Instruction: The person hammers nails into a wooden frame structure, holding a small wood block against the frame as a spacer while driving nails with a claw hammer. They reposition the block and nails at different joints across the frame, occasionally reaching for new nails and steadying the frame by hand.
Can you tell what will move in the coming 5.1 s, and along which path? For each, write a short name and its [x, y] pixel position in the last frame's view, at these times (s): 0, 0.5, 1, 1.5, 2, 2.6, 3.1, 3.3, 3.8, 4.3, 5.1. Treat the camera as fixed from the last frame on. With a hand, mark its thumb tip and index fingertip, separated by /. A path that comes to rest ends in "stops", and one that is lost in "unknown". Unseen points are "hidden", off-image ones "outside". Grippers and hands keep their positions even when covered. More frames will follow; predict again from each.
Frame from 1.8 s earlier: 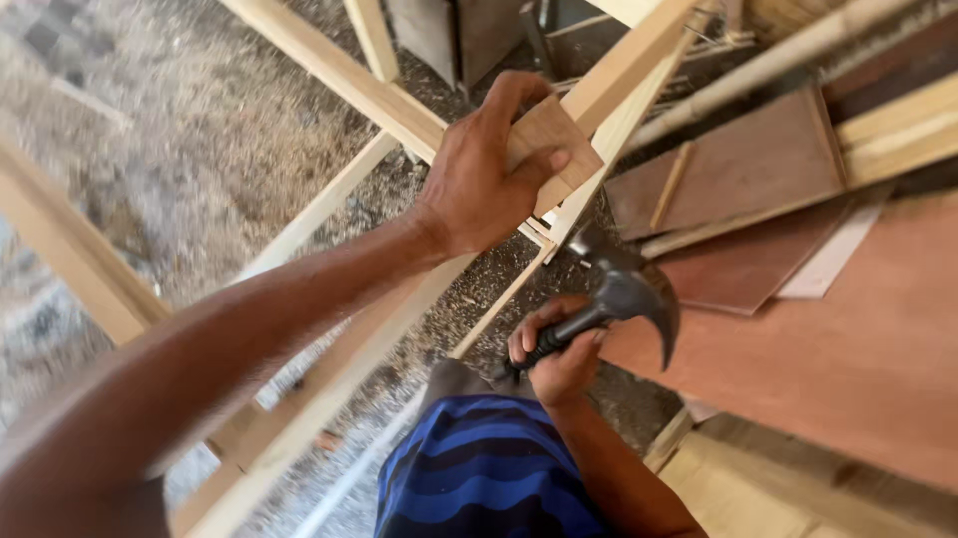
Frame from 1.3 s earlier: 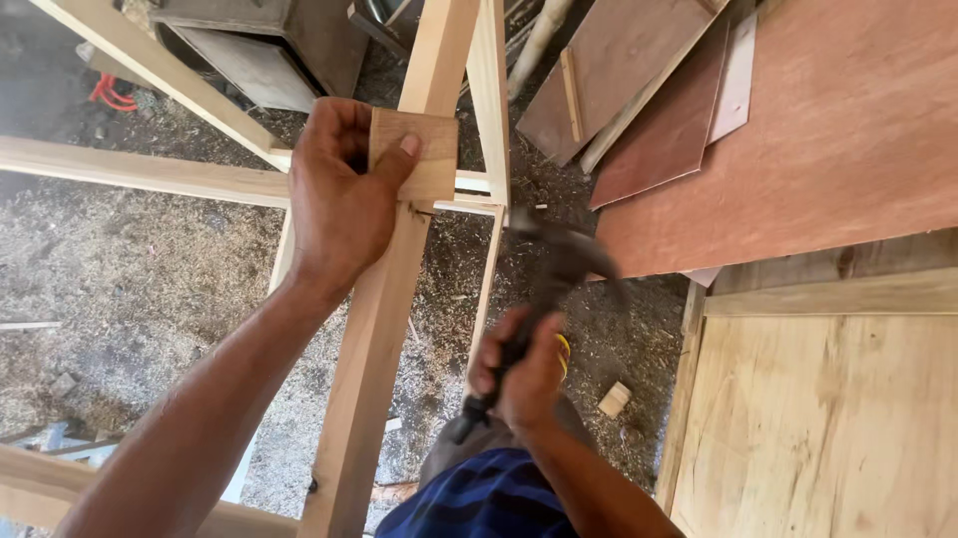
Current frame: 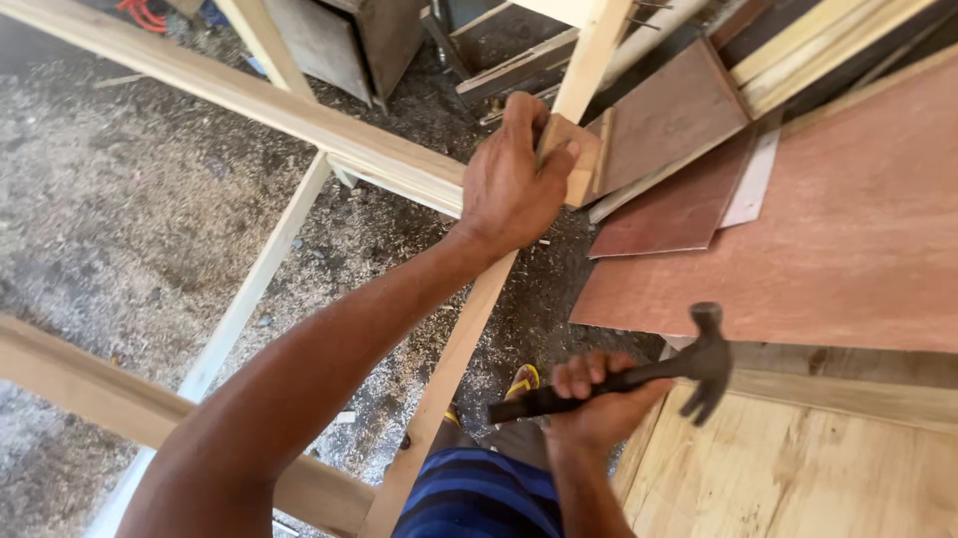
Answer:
black claw hammer: [644, 374] [550, 320] [636, 357] [622, 376] [530, 315] [635, 366] [549, 317] [673, 357] [538, 317] [699, 211] outside
small square wood block: [569, 158] [558, 164] [557, 165] [559, 164] [549, 170] [559, 169] [552, 165] [555, 162] [550, 163] [662, 131] outside
left hand: [562, 145]/[537, 132] [556, 145]/[533, 131] [561, 152]/[534, 140] [556, 151]/[534, 143] [553, 154]/[533, 145] [557, 157]/[532, 149] [551, 153]/[529, 143] [553, 147]/[532, 141] [553, 147]/[529, 138] [655, 121]/[630, 107] outside
right hand: [654, 370]/[596, 360] [610, 338]/[549, 347] [649, 363]/[583, 356] [656, 372]/[589, 356] [571, 328]/[519, 346] [653, 386]/[592, 353] [593, 315]/[542, 336] [686, 377]/[621, 350] [573, 321]/[521, 339] [721, 202]/[672, 227] outside

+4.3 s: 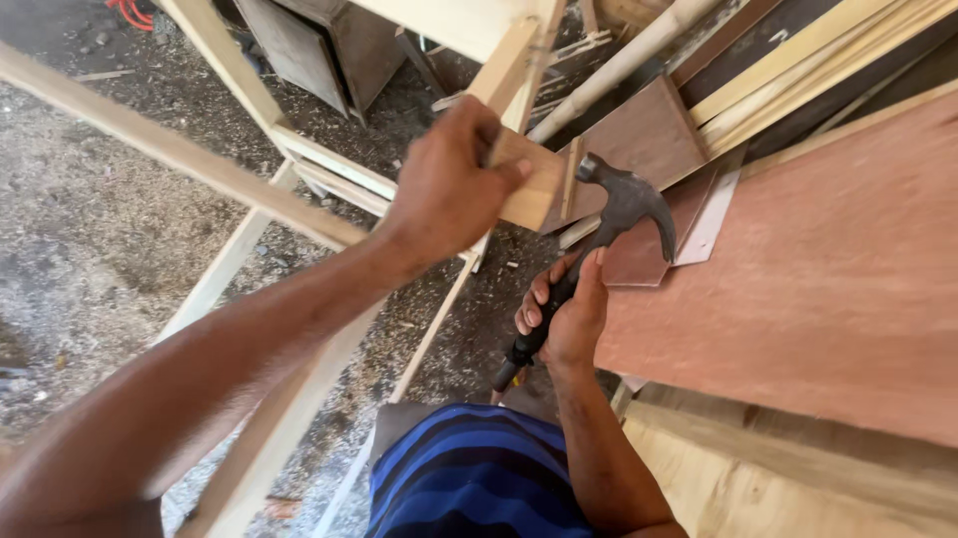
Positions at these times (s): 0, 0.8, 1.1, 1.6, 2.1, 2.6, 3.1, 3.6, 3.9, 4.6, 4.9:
black claw hammer: [584, 262] outside outside outside outside outside outside outside outside outside outside
small square wood block: [524, 179] outside outside outside outside outside hidden hidden hidden outside outside
left hand: [514, 168]/[492, 152] outside outside outside outside outside outside outside outside outside outside
right hand: [603, 255]/[558, 276] outside outside outside outside outside outside outside outside outside outside

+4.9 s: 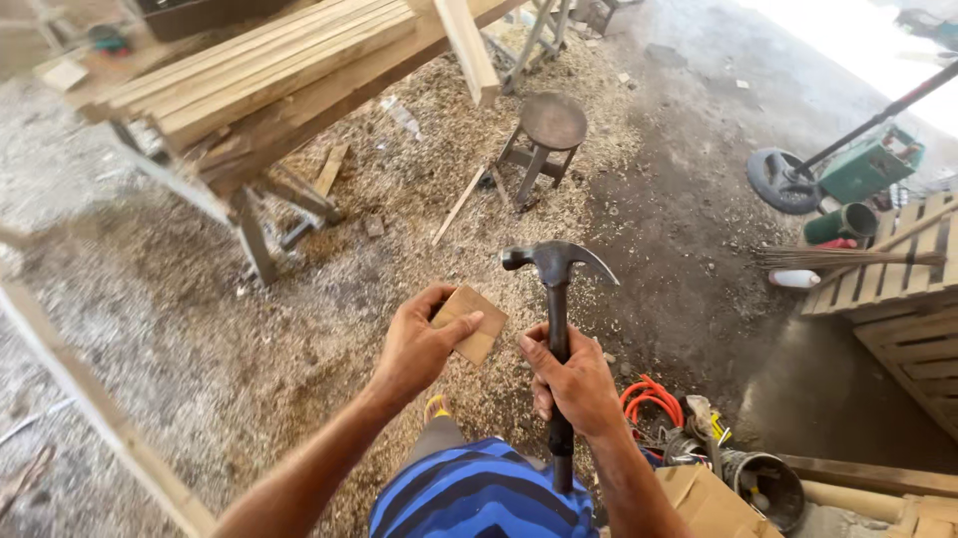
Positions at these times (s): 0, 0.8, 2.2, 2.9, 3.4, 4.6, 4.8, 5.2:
black claw hammer: [557, 329] [525, 97] [522, 23] [478, 8] [383, 127] outside outside outside
small square wood block: [469, 323] [477, 83] [484, 24] [437, 11] [343, 151] outside outside outside
long wooden slat: [470, 37] [470, 37] [473, 34] [390, 14] [307, 176] outside outside outside
left hand: [479, 315]/[474, 300] [477, 68]/[470, 79] [477, 11]/[482, 17] outside/[423, 4] [343, 139]/[326, 150] outside outside outside
right hand: [524, 341]/[524, 345] [504, 100]/[513, 109] [507, 36]/[507, 44] [473, 31]/[463, 32] [389, 147]/[380, 157] outside outside outside

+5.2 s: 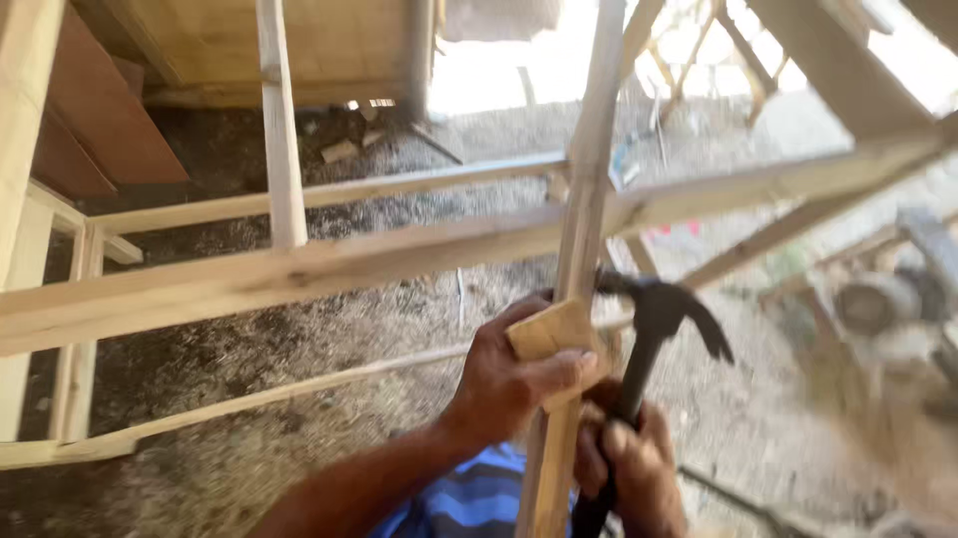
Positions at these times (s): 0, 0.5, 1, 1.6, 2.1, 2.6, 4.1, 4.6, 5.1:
black claw hammer: [636, 374] [660, 180] [594, 94] [576, 101] [574, 101] [569, 103] [568, 114] [568, 120] [559, 122]
small square wood block: [558, 351] [571, 123] [518, 49] [511, 62] [507, 66] [537, 156] [554, 170] stops
long wooden slat: [581, 247] [571, 104] [526, 51] [521, 82] [520, 86] [520, 71] [521, 89] [521, 96] [511, 97]
left hand: [579, 354]/[577, 328] [594, 125]/[594, 118] [537, 42]/[528, 43] [528, 58]/[520, 62] [522, 56]/[519, 61] [555, 137]/[543, 152] [576, 156]/[568, 164] [574, 160]/[561, 182] [574, 157]/[562, 166]
right hand: [604, 427]/[565, 386] [633, 222]/[611, 229] [559, 103]/[560, 119] [540, 117]/[552, 121] [542, 112]/[556, 121] [538, 113]/[541, 127] [538, 126]/[527, 138] stops

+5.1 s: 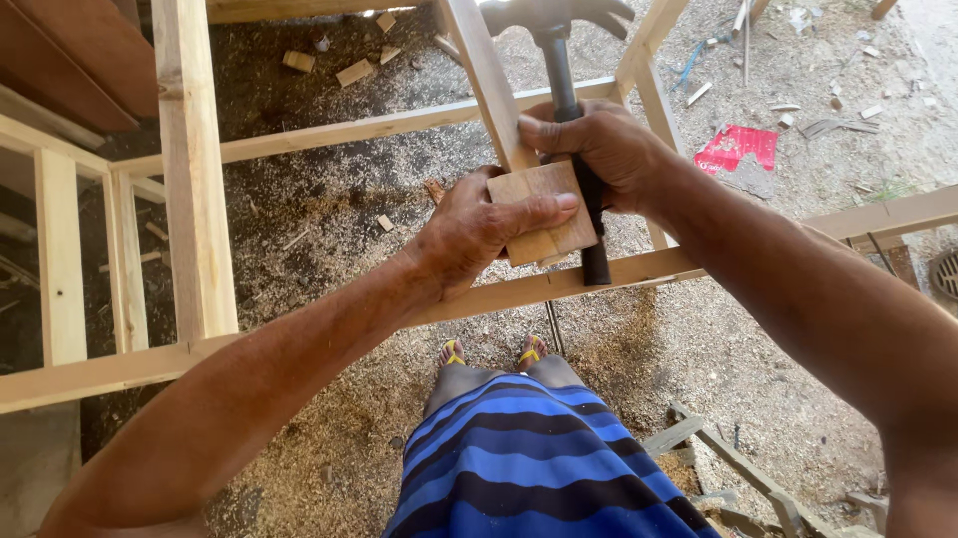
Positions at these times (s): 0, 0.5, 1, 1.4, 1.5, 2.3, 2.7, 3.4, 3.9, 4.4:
black claw hammer: [567, 112] [659, 160] [615, 398] [626, 449] [614, 437] [591, 431] [607, 447] [580, 352] [579, 365] [582, 405]
long wooden slat: [493, 90] [504, 124] [508, 131] [523, 147] [518, 148] [517, 155] [511, 140] [513, 146] [511, 141] [510, 135]
left hand: [565, 205]/[560, 193] [561, 221]/[549, 207] [558, 216]/[547, 220] [563, 229]/[564, 213] [563, 233]/[564, 215] [558, 233]/[559, 215] [559, 225]/[560, 212] [558, 226]/[547, 212] [554, 227]/[552, 213] [557, 228]/[556, 207]
right hand: [533, 120]/[523, 129] [711, 128]/[621, 152] [608, 422]/[589, 381] [606, 454]/[588, 417] [593, 445]/[579, 412] [566, 409]/[564, 393] [567, 401]/[573, 400] [549, 369]/[558, 362] [561, 376]/[555, 367] [565, 404]/[556, 377]

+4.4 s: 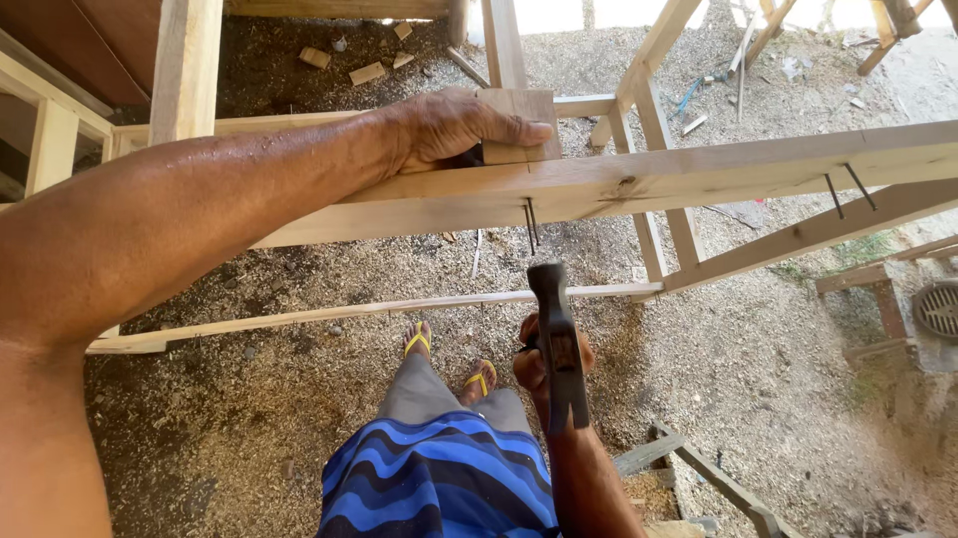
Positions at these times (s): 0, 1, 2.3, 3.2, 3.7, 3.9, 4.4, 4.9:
black claw hammer: [555, 347] [615, 483] [549, 343] [555, 319] [560, 292] [567, 314] [575, 336] [602, 430]
long wooden slat: [503, 48] [503, 56] [505, 47] [498, 21] [492, 10] [495, 0] stops
right hand: [538, 340]/[531, 323] [590, 468]/[597, 424] [536, 334]/[525, 328] [529, 308]/[537, 299] [529, 295]/[537, 291] [536, 299]/[542, 294] [545, 322]/[540, 320] [542, 349]/[554, 356]

